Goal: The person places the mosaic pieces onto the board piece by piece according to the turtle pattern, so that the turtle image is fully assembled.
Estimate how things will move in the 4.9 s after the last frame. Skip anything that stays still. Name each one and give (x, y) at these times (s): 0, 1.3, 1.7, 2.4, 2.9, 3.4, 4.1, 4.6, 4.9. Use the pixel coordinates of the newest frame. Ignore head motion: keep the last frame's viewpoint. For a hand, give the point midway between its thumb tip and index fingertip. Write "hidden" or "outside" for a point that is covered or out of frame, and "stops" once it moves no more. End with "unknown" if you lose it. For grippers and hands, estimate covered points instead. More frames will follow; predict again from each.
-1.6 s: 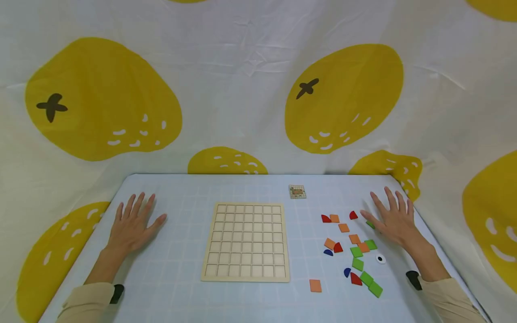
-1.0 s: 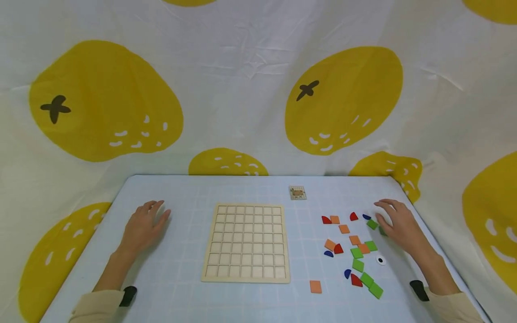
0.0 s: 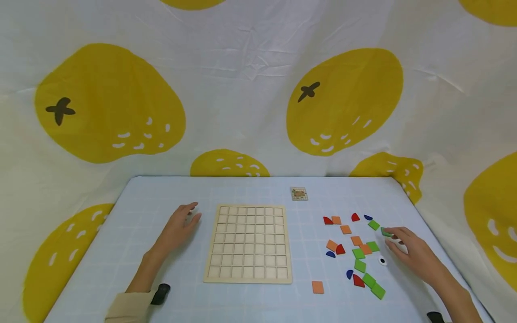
white eye tile: (383, 261) (383, 261) (379, 254) (357, 239) (335, 226) (318, 216) (294, 208) (273, 206) (263, 206)
left hand: (195, 211) (215, 218) stops
right hand: (385, 242) (380, 266) (377, 259) (358, 239) (337, 227) (319, 217) (294, 208) (273, 206) (262, 206)

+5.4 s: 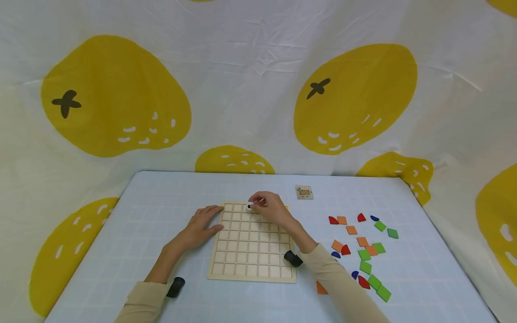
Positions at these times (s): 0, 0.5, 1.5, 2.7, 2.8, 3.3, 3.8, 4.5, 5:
white eye tile: (250, 206) (235, 210) (225, 217) stops
right hand: (249, 206) (234, 209) (223, 217) (234, 216) (238, 216) (260, 214) (283, 214) (324, 214) (352, 217)

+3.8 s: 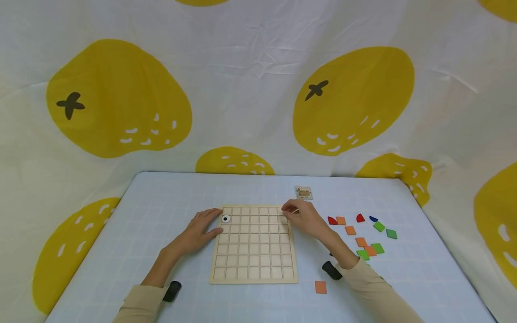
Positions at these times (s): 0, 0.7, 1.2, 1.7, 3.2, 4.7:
green square tile: (379, 226) (379, 226) (379, 226) (379, 226) (368, 222) (310, 206)
right hand: (282, 214) (323, 214) (351, 217) (370, 221) (368, 223) (311, 206)

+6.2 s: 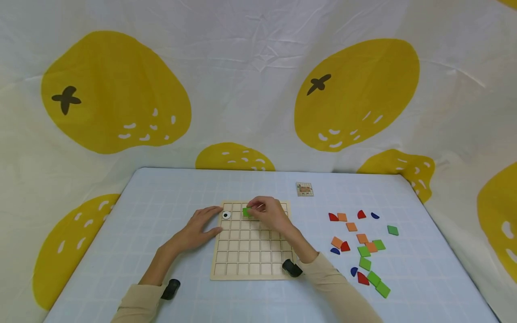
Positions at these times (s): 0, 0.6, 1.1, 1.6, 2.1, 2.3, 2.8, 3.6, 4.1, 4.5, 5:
green square tile: (247, 212) (231, 220) (226, 224) stops
right hand: (246, 211) (230, 219) (226, 223) (224, 224) (237, 220) (244, 218) (267, 215) (307, 210) (328, 213) (332, 219) (330, 218)

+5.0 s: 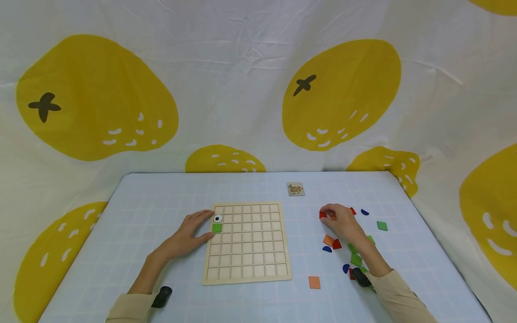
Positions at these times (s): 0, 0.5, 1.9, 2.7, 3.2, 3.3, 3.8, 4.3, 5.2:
red quarter-circle tile: (323, 215) (320, 214) (281, 205) (253, 207) (240, 209) (238, 209) (230, 214) (226, 218) (226, 219)
right hand: (321, 217) (316, 217) (279, 207) (251, 207) (237, 209) (235, 210) (227, 214) (222, 217) (225, 218)

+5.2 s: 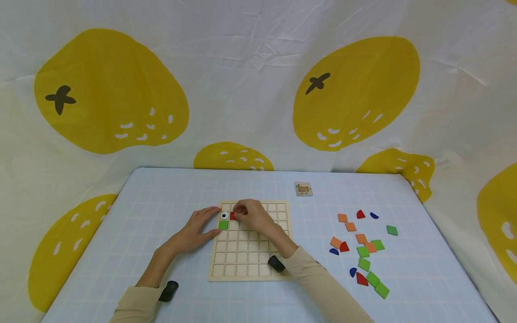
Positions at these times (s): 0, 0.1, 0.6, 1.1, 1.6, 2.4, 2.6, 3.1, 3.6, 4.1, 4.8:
green square tile: (377, 245) (377, 245) (377, 245) (377, 245) (377, 245) (377, 245) (377, 245) (377, 245) (380, 245) (380, 245) (356, 222)
right hand: (232, 215) (233, 215) (253, 215) (277, 215) (304, 216) (349, 225) (361, 229) (373, 241) (377, 249) (377, 248) (357, 224)

